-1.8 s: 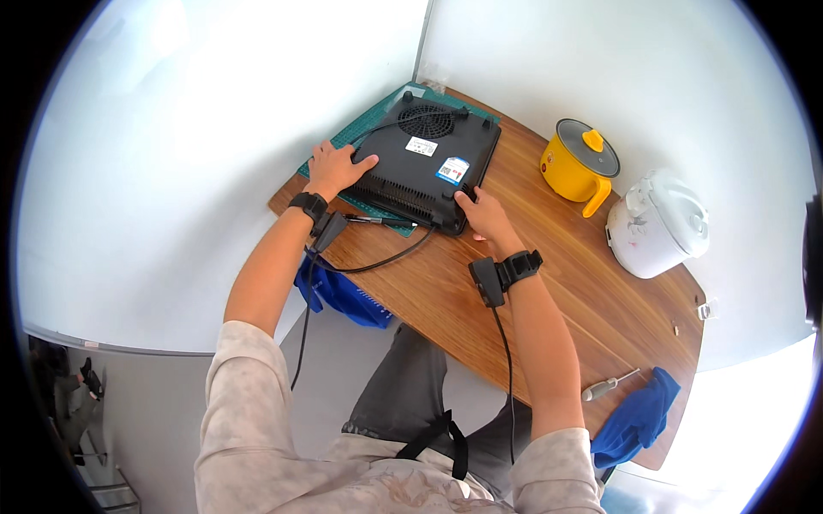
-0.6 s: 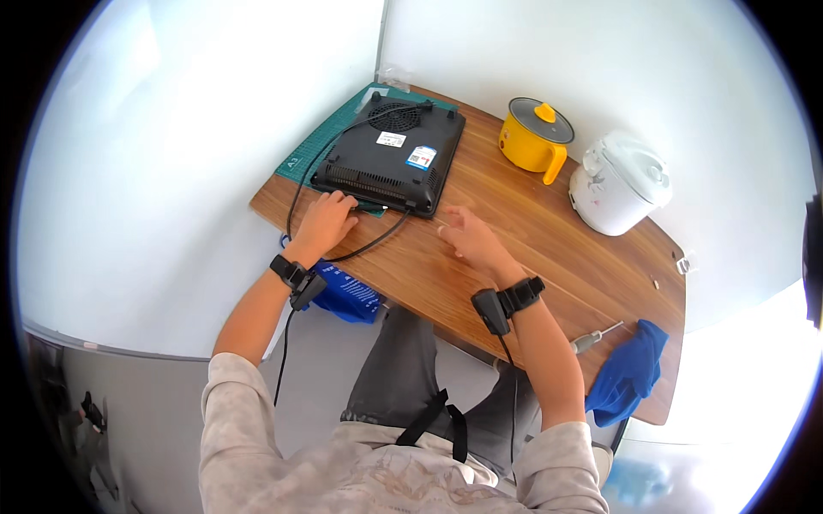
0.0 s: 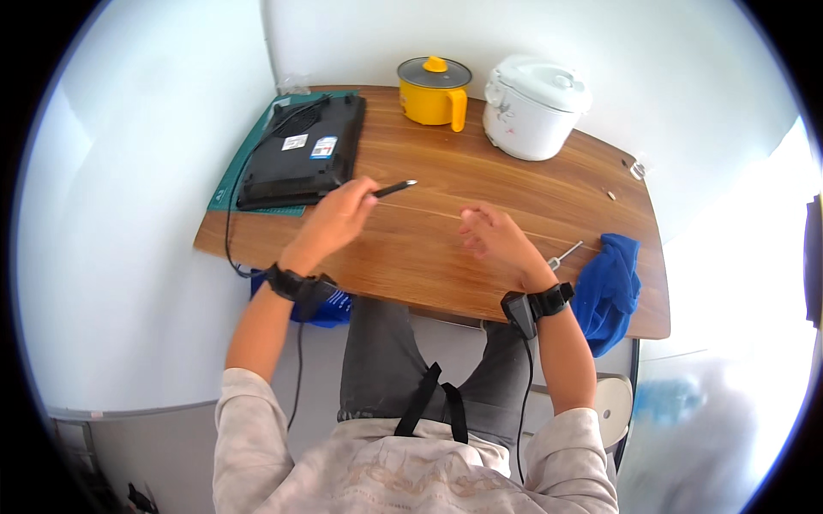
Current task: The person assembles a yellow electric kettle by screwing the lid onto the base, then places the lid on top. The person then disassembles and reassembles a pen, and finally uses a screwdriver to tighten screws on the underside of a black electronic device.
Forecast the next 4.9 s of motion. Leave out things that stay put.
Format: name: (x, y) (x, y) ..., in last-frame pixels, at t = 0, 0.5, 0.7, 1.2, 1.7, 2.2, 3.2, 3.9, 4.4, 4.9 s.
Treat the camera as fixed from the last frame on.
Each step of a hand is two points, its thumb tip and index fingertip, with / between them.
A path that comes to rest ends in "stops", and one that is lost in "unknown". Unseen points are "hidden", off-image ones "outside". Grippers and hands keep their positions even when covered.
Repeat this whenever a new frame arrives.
clear pen barrel with black clip: (372, 195) (502, 163) (500, 156) (493, 161) (489, 160) (492, 165) (491, 170) (482, 167) (486, 171) (485, 164)
black pen grip with metal tip: (396, 188) (523, 158) (522, 148) (515, 152) (518, 152) (520, 156) (524, 158) (539, 162) stops
thin pen ink refill: hidden hidden hidden hidden hidden hidden hidden (505, 163) (511, 167) (533, 155)
left hand: (371, 199)/(369, 190) (516, 160)/(513, 153) (516, 150)/(512, 148) (507, 155)/(507, 148) (506, 149)/(498, 158) (510, 154)/(503, 163) (507, 162)/(499, 168) (500, 164)/(499, 162) stops
right hand: (464, 211)/(460, 213) (533, 148)/(535, 169) (531, 138)/(532, 156) (522, 147)/(522, 161) (522, 155)/(522, 156) (523, 163)/(528, 159) (520, 166)/(519, 166) (535, 170)/(536, 168) (526, 170)/(528, 168) (548, 157)/(548, 157)

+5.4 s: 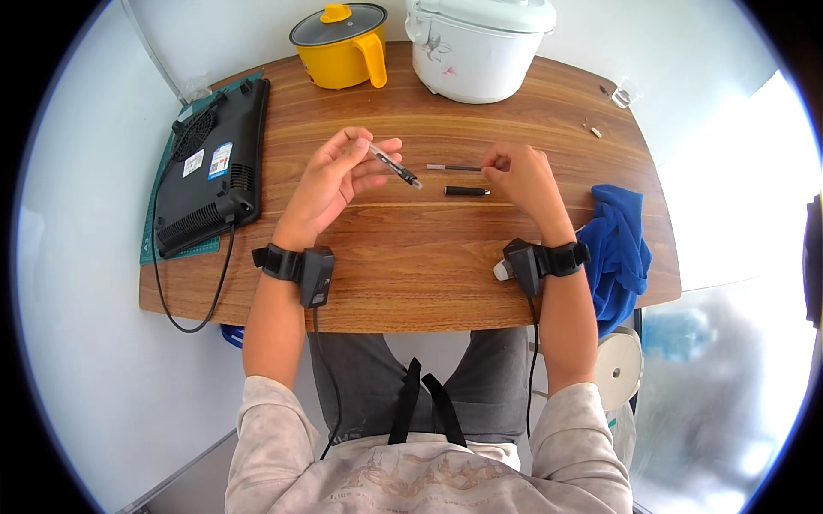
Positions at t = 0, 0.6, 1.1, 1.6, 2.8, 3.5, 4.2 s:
clear pen barrel with black clip: (393, 166) (421, 163) (429, 169) (421, 176) (424, 175) (451, 375) outside
thin pen ink refill: (457, 167) (450, 194) stops
left hand: (363, 138)/(372, 140) (393, 156)/(395, 166) (415, 171)/(418, 194) (411, 181)/(407, 201) (412, 174)/(408, 197) (421, 358)/(436, 398) outside
right hand: (487, 168)/(488, 164) (443, 171)/(444, 160) (444, 166)/(440, 159) (432, 174)/(429, 172) (418, 181)/(427, 177) (440, 380)/(453, 368) outside

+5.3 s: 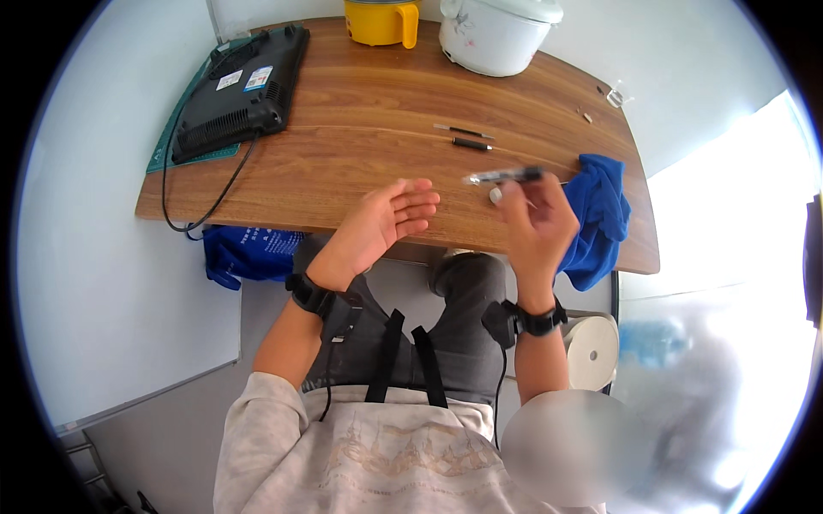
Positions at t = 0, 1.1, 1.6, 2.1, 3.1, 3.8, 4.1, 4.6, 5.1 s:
clear pen barrel with black clip: (504, 176) (457, 156) (451, 146) (435, 161) (442, 167) (459, 173) (469, 173) (485, 150) (473, 145)
left hand: (401, 181)/(430, 187) (452, 172)/(447, 175) (443, 159)/(450, 157) (423, 169)/(440, 157) (441, 171)/(450, 167) (453, 173)/(442, 184) (459, 171)/(449, 184) (477, 141)/(462, 166) (466, 127)/(454, 162)
right hand: (488, 185)/(492, 184) (455, 163)/(451, 167) (449, 156)/(450, 152) (436, 165)/(436, 145) (464, 173)/(456, 158) (471, 164)/(478, 178) (480, 166)/(487, 172) (493, 137)/(499, 153) (487, 138)/(493, 142)

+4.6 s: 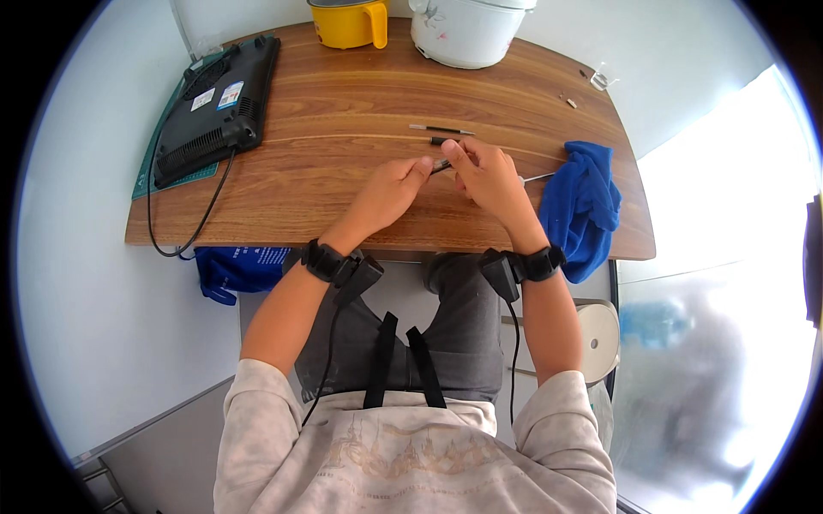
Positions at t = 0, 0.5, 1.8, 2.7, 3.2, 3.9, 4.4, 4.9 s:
clear pen barrel with black clip: (440, 166) (425, 162) (372, 144) (326, 178) (339, 188) (343, 195) (355, 197) (345, 187)
thin pen ink refill: (442, 130) (442, 130) (442, 130) (435, 153) (432, 173) (432, 167) (436, 179) (408, 169)
left hand: (429, 157)/(416, 186) (417, 142)/(410, 181) (385, 145)/(388, 140) (344, 181)/(351, 166) (356, 193)/(365, 175) (355, 202)/(363, 182) (370, 203)/(377, 183) (361, 192)/(371, 177)
right hand: (447, 151)/(457, 167) (438, 154)/(446, 158) (439, 145)/(439, 129) (439, 153)/(431, 147) (444, 180)/(434, 167) (415, 151)/(426, 158) (427, 176)/(436, 180) (416, 161)/(417, 139)

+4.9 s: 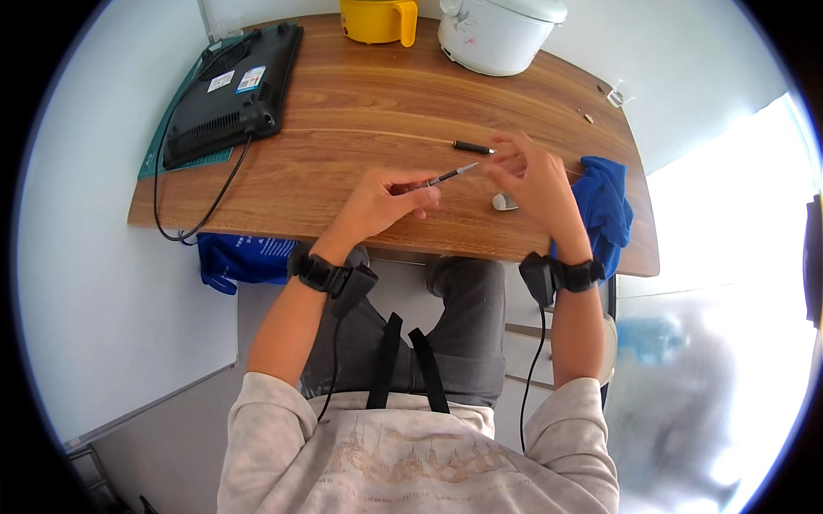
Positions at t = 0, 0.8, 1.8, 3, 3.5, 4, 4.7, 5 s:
clear pen barrel with black clip: (415, 186) (394, 185) (406, 198) (394, 202) (397, 205) (404, 194) (524, 84) (559, 63)
black pen grip with metal tip: (473, 148) (495, 148) (461, 185) (449, 195) (451, 202) (451, 200) (482, 168) (499, 158)
thin pen ink refill: (449, 175) (426, 175) hidden hidden hidden hidden hidden hidden
left hand: (435, 194)/(441, 180) (411, 191)/(419, 177) (425, 209)/(423, 195) (416, 212)/(410, 204) (418, 216)/(410, 209) (426, 205)/(421, 198) (537, 110)/(535, 103) (574, 88)/(566, 76)
right hand: (492, 171)/(493, 149) (510, 150)/(504, 144) (469, 182)/(471, 174) (445, 199)/(458, 200) (444, 193)/(459, 204) (458, 189)/(478, 207) (600, 90)/(608, 122) (626, 69)/(624, 95)

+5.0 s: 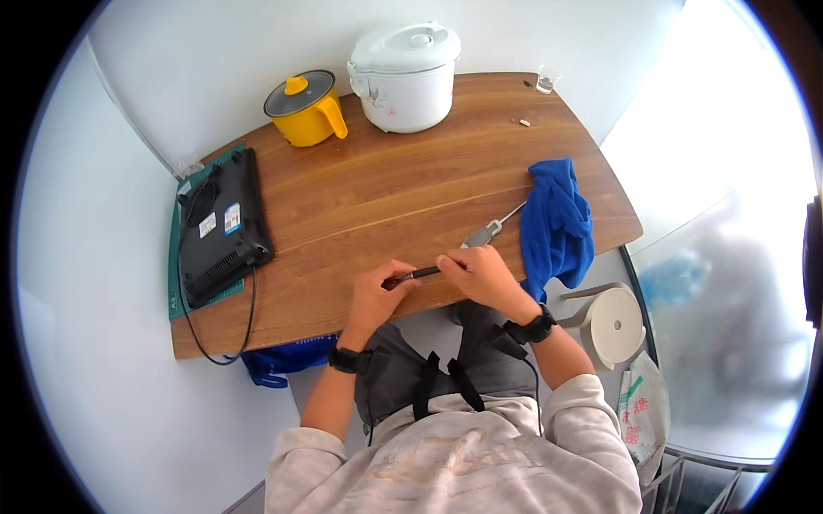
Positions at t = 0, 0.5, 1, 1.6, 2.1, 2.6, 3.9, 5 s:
black induction cooker: (221, 225) (221, 225) (221, 225) (221, 225) (221, 225) (221, 225) (104, 135) (94, 118)
clear pen barrel with black clip: (400, 279) (484, 147) (438, 144) (503, 134) stops
black pen grip with metal tip: (427, 271) (500, 147) (441, 159) (504, 153) stops
left hand: (417, 282)/(413, 272) (400, 254)/(400, 249) (319, 289)/(319, 286) (383, 321)/(383, 317) (348, 403)/(350, 396) (123, 323)/(128, 322) (92, 147)/(93, 168) (79, 130)/(79, 147)
right hand: (440, 258)/(452, 265) (507, 142)/(518, 152) (437, 166)/(448, 161) (479, 265)/(472, 248) (414, 421)/(419, 397) (186, 294)/(202, 286) (108, 116)/(117, 119) (104, 102)/(122, 97)

